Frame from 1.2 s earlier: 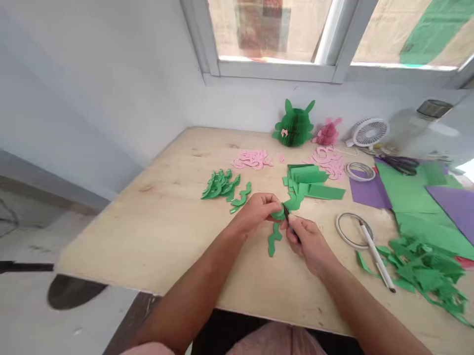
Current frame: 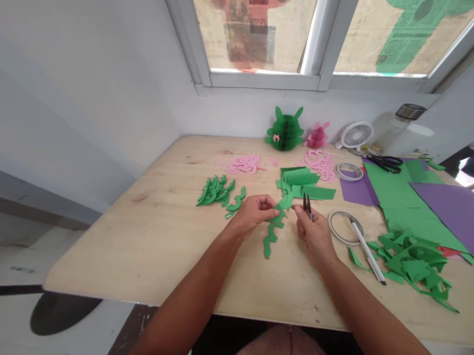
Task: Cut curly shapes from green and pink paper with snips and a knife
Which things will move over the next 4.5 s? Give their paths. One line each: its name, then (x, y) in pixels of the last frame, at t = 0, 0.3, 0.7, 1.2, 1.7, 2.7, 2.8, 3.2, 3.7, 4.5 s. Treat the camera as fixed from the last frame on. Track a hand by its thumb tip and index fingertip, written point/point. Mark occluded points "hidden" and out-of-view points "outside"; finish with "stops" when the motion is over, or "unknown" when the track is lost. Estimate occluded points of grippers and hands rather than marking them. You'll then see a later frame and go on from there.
small black thread snips: (307, 208) (313, 207) (318, 206) (317, 206) (316, 208) (316, 208) (316, 208) (311, 209) (304, 210) (313, 209)
curved green paper cutout: (283, 207) (289, 213) (291, 210) (290, 207) (287, 205) (285, 206) (285, 205) (283, 205) (280, 203) (292, 211)
left hand: (285, 214)/(276, 212) (285, 215)/(277, 214) (273, 198)/(273, 197) (287, 212)/(278, 215) (284, 206)/(276, 207) (284, 210)/(281, 211) (288, 211)/(284, 210) (289, 212)/(283, 211) (284, 208)/(280, 209) (295, 221)/(288, 221)
right hand: (295, 205)/(295, 213) (297, 205)/(304, 214) (303, 203)/(309, 210) (301, 205)/(308, 214) (300, 207)/(309, 219) (300, 206)/(303, 211) (301, 206)/(303, 211) (296, 208)/(299, 214) (291, 212)/(293, 216) (296, 207)/(300, 214)

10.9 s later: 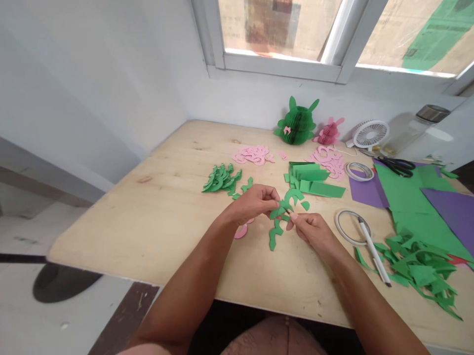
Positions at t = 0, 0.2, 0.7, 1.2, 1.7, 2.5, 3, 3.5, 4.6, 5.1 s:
small black thread snips: (290, 217) (290, 217) (291, 217) (290, 218) (290, 217) (289, 217) (289, 219) (289, 220) (321, 205) (305, 201)
curved green paper cutout: (284, 204) (284, 204) (285, 206) (286, 206) (286, 206) (285, 208) (285, 208) (286, 207) (301, 199) (294, 188)
left hand: (280, 209)/(279, 209) (280, 208)/(278, 208) (282, 211)/(280, 209) (283, 211)/(280, 210) (282, 212)/(280, 211) (281, 214)/(279, 212) (280, 215)/(278, 213) (282, 213)/(279, 212) (309, 212)/(299, 213) (298, 197)/(291, 199)
right hand: (288, 213)/(288, 232) (289, 213)/(288, 232) (289, 214)/(287, 233) (289, 214)/(288, 235) (288, 215)/(288, 234) (288, 215)/(287, 235) (287, 216)/(287, 236) (287, 216)/(288, 235) (304, 205)/(307, 209) (308, 201)/(298, 213)

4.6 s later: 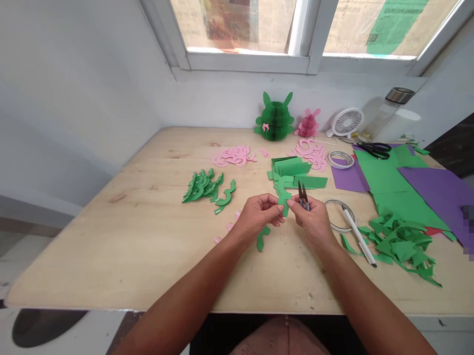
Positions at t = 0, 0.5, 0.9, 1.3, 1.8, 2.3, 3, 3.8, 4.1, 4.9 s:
small black thread snips: (304, 198) (287, 197) (282, 197) (297, 200) (300, 200) (297, 200) (282, 202) (279, 203) stops
curved green paper cutout: (283, 195) (272, 186) (269, 184) (276, 189) (279, 189) (277, 190) (271, 187) stops
left hand: (290, 208)/(281, 209) (277, 194)/(271, 197) (273, 191)/(268, 196) (280, 198)/(277, 203) (280, 199)/(277, 200) (279, 199)/(276, 202) (273, 194)/(269, 197) stops
right hand: (287, 201)/(290, 204) (288, 196)/(282, 210) (283, 198)/(278, 211) (280, 203)/(285, 204) (283, 202)/(288, 204) (280, 203)/(286, 206) (282, 198)/(280, 220) (279, 200)/(276, 220) stops

